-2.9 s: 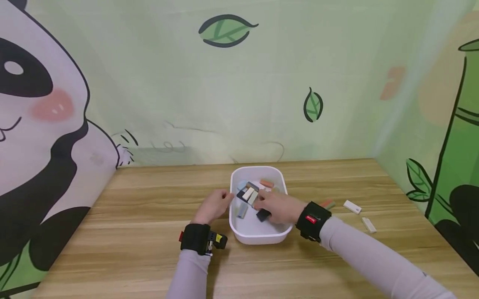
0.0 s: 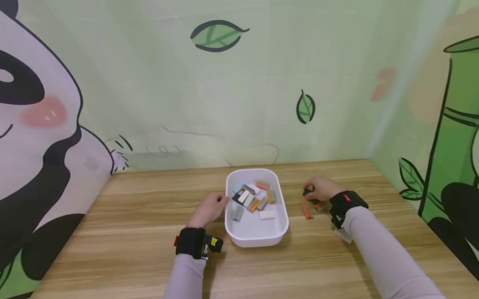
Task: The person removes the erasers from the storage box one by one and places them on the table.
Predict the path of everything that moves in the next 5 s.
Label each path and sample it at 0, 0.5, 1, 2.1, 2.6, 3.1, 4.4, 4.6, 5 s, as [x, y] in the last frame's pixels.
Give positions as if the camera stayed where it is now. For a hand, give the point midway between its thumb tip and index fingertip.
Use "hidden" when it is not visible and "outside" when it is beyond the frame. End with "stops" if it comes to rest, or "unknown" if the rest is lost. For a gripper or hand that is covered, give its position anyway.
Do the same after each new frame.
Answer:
wide white eraser: [267, 215] [267, 215] [267, 215] [263, 214] [263, 214] hidden [307, 228] stops
right hand: [297, 190] [283, 177] [259, 186] [259, 211] [259, 211] [263, 195] [297, 224] [297, 225] [294, 222]

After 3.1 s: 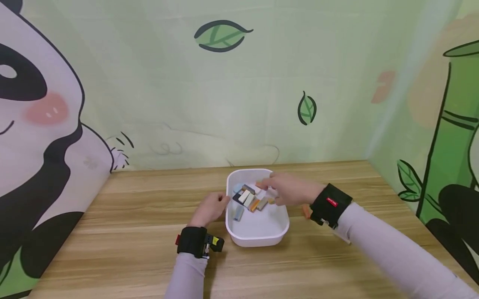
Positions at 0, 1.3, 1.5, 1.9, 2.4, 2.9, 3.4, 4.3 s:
right hand: [263, 195] [297, 224] [297, 225] [294, 222] [280, 205] [245, 200] [236, 200] [237, 209]

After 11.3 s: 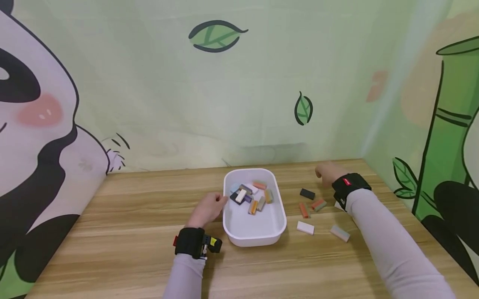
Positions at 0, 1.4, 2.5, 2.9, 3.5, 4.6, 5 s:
right hand: [313, 178] [309, 183] [246, 175] [235, 186] [236, 195] [279, 172] [325, 173]

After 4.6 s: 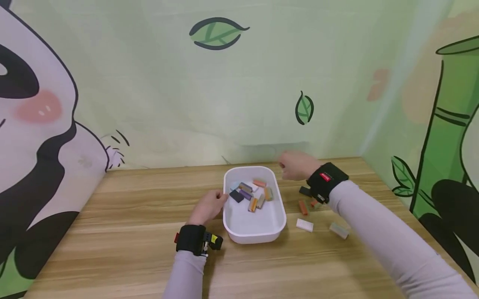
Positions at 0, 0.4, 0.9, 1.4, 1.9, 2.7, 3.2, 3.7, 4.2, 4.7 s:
right hand: [278, 171] [324, 172] [352, 189] [348, 197] [336, 186] [283, 168] [273, 189] stops

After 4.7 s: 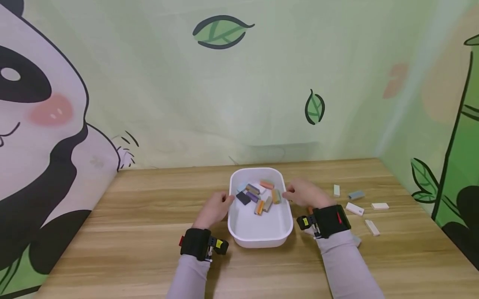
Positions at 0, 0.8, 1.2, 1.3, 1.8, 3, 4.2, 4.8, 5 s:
orange and gray eraser: [259, 208] [259, 208] [259, 208] [259, 208] hidden [213, 183] [202, 209] hidden hidden
left hand: [231, 197] [234, 181] [256, 193] [256, 197] [258, 203] [215, 184] [205, 204] [233, 183] [242, 184]

